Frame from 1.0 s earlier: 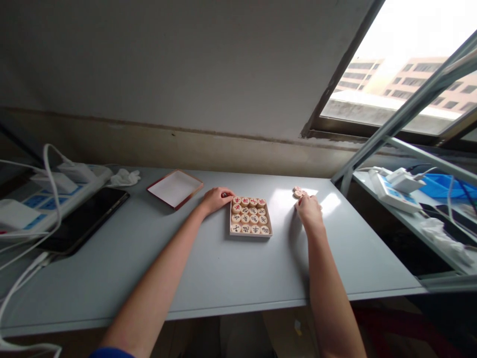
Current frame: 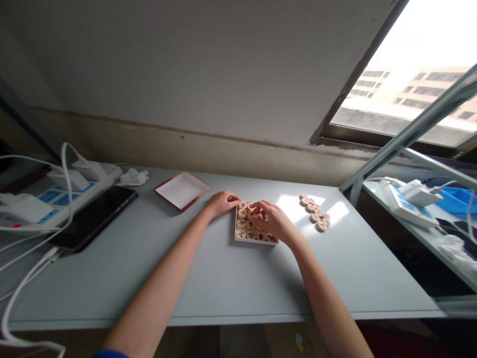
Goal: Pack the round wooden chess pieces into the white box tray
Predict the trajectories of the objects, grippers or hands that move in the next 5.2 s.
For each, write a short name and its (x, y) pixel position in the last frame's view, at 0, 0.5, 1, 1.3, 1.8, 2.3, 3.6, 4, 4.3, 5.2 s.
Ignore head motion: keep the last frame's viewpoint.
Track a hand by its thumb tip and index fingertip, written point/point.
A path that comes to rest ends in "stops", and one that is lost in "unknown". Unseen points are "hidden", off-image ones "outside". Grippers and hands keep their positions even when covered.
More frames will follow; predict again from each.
round wooden chess piece: hidden hidden hidden (295, 207) (275, 203) (260, 213) stops
round wooden chess piece: hidden hidden hidden hidden hidden (310, 201) (297, 205) (287, 203) (267, 217) (262, 213)
right hand: (254, 216)/(252, 212) (269, 206)/(266, 198) (297, 208)/(299, 202) (297, 208)/(293, 204) (275, 205)/(273, 200) (266, 219)/(256, 209) (298, 205)/(295, 201) (286, 203)/(286, 203) (271, 221)/(268, 215) (287, 199)/(289, 190)

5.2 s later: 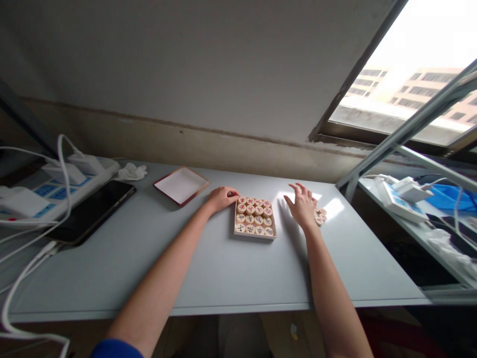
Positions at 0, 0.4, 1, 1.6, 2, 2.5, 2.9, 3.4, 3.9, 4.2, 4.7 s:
round wooden chess piece: (295, 195) (293, 196) (281, 193) (243, 206) (239, 206) stops
round wooden chess piece: hidden hidden hidden hidden (306, 203) (302, 205) (283, 199) (278, 198) (251, 206) (247, 208) (246, 209)
right hand: (285, 195)/(287, 186) (297, 200)/(292, 191) (280, 193)/(280, 189) (241, 211)/(236, 202) (243, 209)/(240, 199) (303, 202)/(306, 201) (289, 202)/(286, 196) (281, 199)/(276, 197) (251, 211)/(252, 206) (248, 212)/(246, 206) (244, 213)/(237, 204)

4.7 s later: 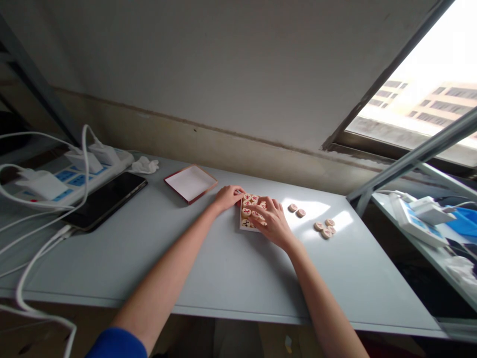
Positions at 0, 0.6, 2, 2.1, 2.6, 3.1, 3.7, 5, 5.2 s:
round wooden chess piece: (292, 208) (292, 208) (265, 214) stops
round wooden chess piece: (300, 213) (300, 213) (300, 213) (300, 213) (289, 212) (279, 211) (274, 216) stops
right hand: (251, 217)/(245, 207) (256, 212)/(254, 209) (265, 219)/(262, 209) (265, 219)/(263, 210) (268, 218)/(273, 218) (279, 211)/(277, 210) (274, 218)/(276, 216) (313, 216)/(322, 216) (311, 218)/(314, 218)

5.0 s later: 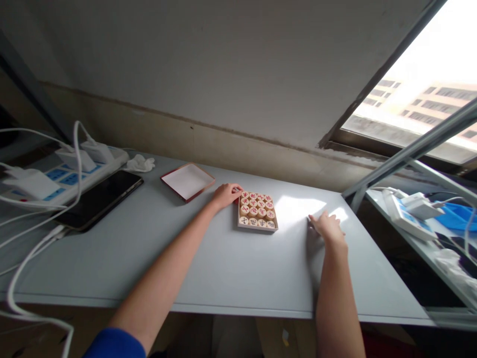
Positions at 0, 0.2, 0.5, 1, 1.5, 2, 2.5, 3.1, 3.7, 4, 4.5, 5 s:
round wooden chess piece: (311, 220) (309, 219) (289, 206) (277, 201) (247, 215) stops
round wooden chess piece: hidden hidden hidden hidden (290, 210) (290, 210) (290, 210) (290, 210) (288, 210) (285, 207) (254, 216) (254, 218)
right hand: (310, 212)/(318, 213) (308, 214)/(311, 214) (288, 207)/(287, 201) (276, 203)/(274, 198) (248, 222)/(242, 214) (254, 216)/(248, 211) (251, 216)/(243, 214) (250, 216)/(244, 214) (286, 210)/(286, 207) (282, 205)/(281, 205) (256, 222)/(252, 216) (258, 222)/(255, 219)

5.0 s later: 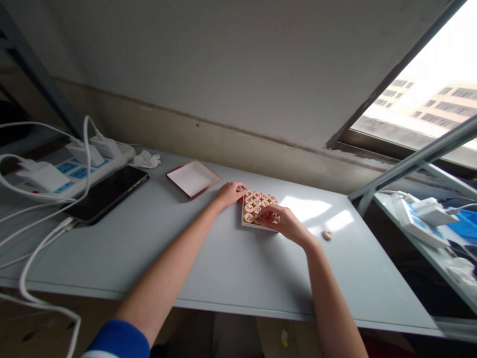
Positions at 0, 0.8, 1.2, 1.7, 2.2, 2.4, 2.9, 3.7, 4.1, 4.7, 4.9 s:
red printed box lid: (193, 179) (193, 179) (193, 179) (193, 179) (193, 179) (193, 179) (193, 179) (193, 179) (193, 179) (275, 189) (276, 211)
round wooden chess piece: hidden (286, 221) (276, 217) (270, 219) stops
round wooden chess piece: (327, 235) (327, 235) (327, 235) (327, 235) (307, 227) (300, 224) (286, 218) (276, 222) (274, 218) stops
left hand: (247, 192)/(248, 192) (247, 191)/(247, 191) (248, 191)/(248, 191) (247, 191)/(247, 191) (247, 191)/(247, 191) (247, 191)/(247, 191) (246, 191)/(247, 191) (247, 191)/(247, 191) (228, 176)/(228, 168) (253, 158)/(249, 169) (258, 174)/(254, 185)
right hand: (262, 221)/(259, 219) (285, 224)/(285, 220) (277, 220)/(277, 215) (273, 218)/(273, 219) (281, 210)/(281, 213) (314, 215)/(324, 215) (284, 219)/(287, 221) (276, 225)/(275, 219) (285, 208)/(285, 211) (303, 195)/(299, 179) (291, 197)/(289, 179)

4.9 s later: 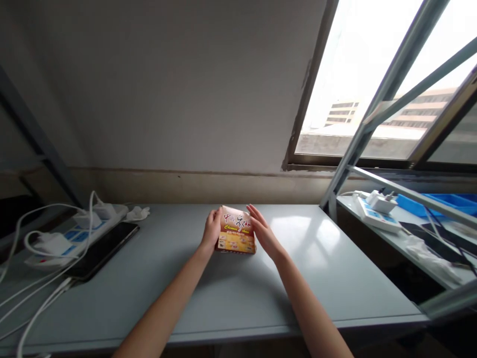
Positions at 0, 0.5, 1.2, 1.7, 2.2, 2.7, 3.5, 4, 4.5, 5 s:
red printed box lid: (236, 231) (239, 234) (237, 234) (238, 230) (237, 232) (240, 223) (182, 220) stops
round wooden chess piece: (248, 222) (248, 222) (248, 222) (248, 222) (248, 222) (248, 222) (248, 222) (248, 222) (247, 218) (263, 220)
left hand: (221, 205)/(223, 214) (227, 216)/(227, 214) (227, 219)/(228, 211) (219, 215)/(220, 212) (227, 222)/(223, 216) (225, 209)/(225, 203) (211, 212)/(211, 208) (221, 218)/(225, 216) stops
right hand: (252, 217)/(250, 203) (246, 226)/(246, 210) (242, 222)/(239, 213) (254, 214)/(253, 209) (244, 221)/(248, 213) (258, 210)/(256, 201) (253, 216)/(250, 211) (248, 216)/(245, 215) (247, 217)/(247, 217) (262, 216)/(262, 216)

